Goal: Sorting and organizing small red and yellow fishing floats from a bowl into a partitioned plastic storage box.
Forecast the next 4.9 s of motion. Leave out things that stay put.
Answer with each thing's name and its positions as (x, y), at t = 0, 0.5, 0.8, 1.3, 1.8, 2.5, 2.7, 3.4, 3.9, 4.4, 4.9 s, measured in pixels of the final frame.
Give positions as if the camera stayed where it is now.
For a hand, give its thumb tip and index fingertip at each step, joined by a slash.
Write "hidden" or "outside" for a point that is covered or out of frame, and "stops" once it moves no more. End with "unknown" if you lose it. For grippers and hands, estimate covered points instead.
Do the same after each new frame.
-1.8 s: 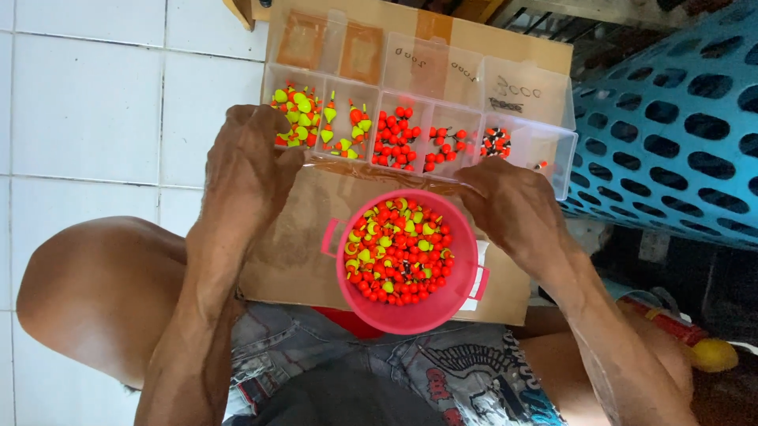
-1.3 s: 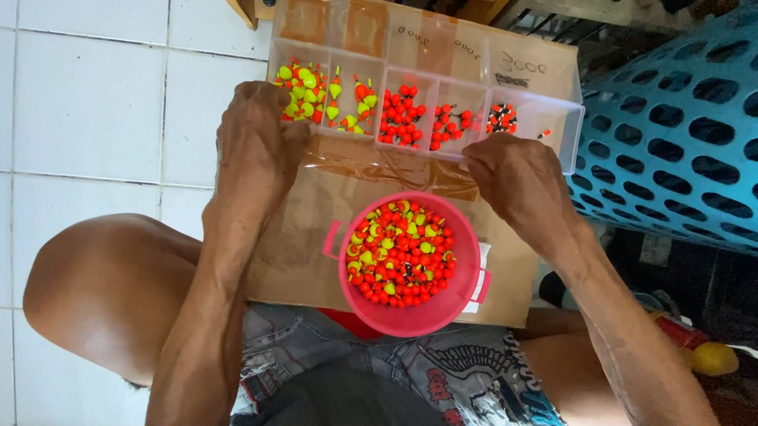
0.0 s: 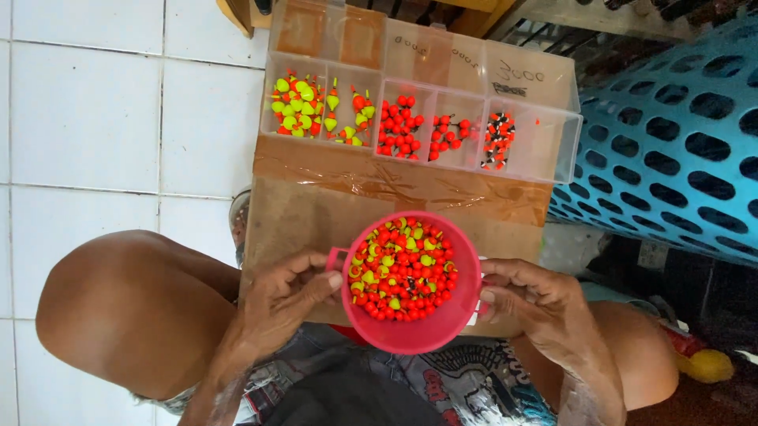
left hand: (340, 278)/(353, 269) (335, 272)/(331, 252) (355, 258)/(349, 237) (355, 239)/(350, 213) (365, 244)/(366, 227) (367, 242)/(369, 229) (365, 243)/(367, 227) stops
right hand: (488, 297)/(476, 269) (472, 267)/(471, 248) (455, 281)/(429, 260) (439, 286)/(412, 256) (457, 269)/(433, 238) (428, 292)/(416, 285) (434, 290)/(416, 284) (401, 275)/(415, 278) (437, 283)/(424, 281) (421, 296)/(414, 291) (426, 282)/(419, 271)

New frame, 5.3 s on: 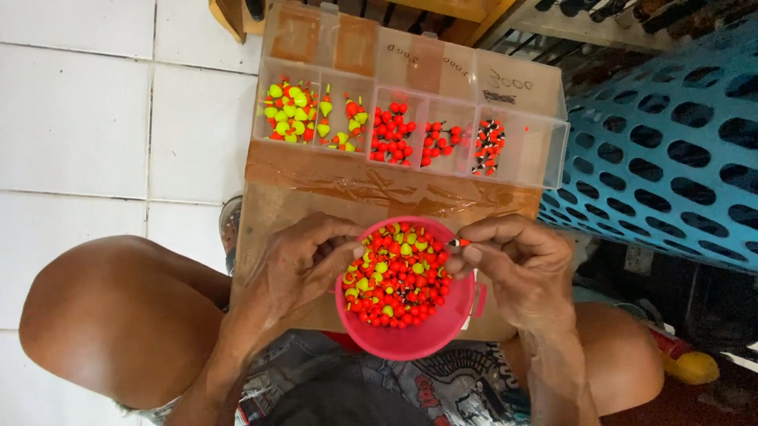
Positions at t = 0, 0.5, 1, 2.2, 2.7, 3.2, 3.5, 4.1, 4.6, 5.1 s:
red, white and black float: (458, 243) (455, 249) (454, 250) (485, 222) (554, 163) hidden hidden hidden hidden hidden
right hand: (465, 252)/(467, 235) (465, 257)/(464, 243) (466, 255)/(456, 244) (485, 229)/(489, 219) (557, 172)/(562, 165) (548, 165)/(557, 156) (534, 174)/(537, 171) (427, 268)/(423, 250) (395, 255)/(381, 238) (384, 269)/(383, 256)

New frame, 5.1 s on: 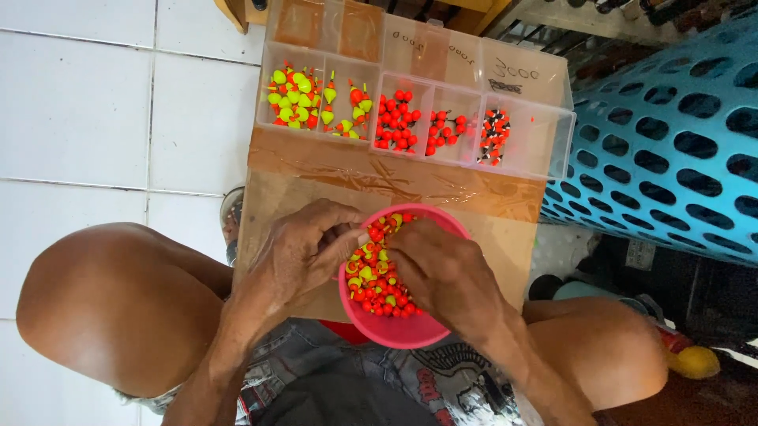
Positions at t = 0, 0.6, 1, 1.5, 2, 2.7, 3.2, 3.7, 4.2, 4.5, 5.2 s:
round red float: hidden (454, 237) (463, 227) (463, 228) (459, 227) (459, 225) (461, 223) (459, 223) (471, 213) (479, 188) (458, 145)
right hand: (389, 256)/(387, 243) (470, 240)/(461, 228) (480, 230)/(469, 220) (478, 230)/(466, 221) (474, 232)/(463, 220) (474, 231)/(464, 224) (475, 229)/(465, 222) (474, 230)/(465, 221) (485, 222)/(477, 209) (491, 190)/(490, 185) (463, 146)/(466, 142)

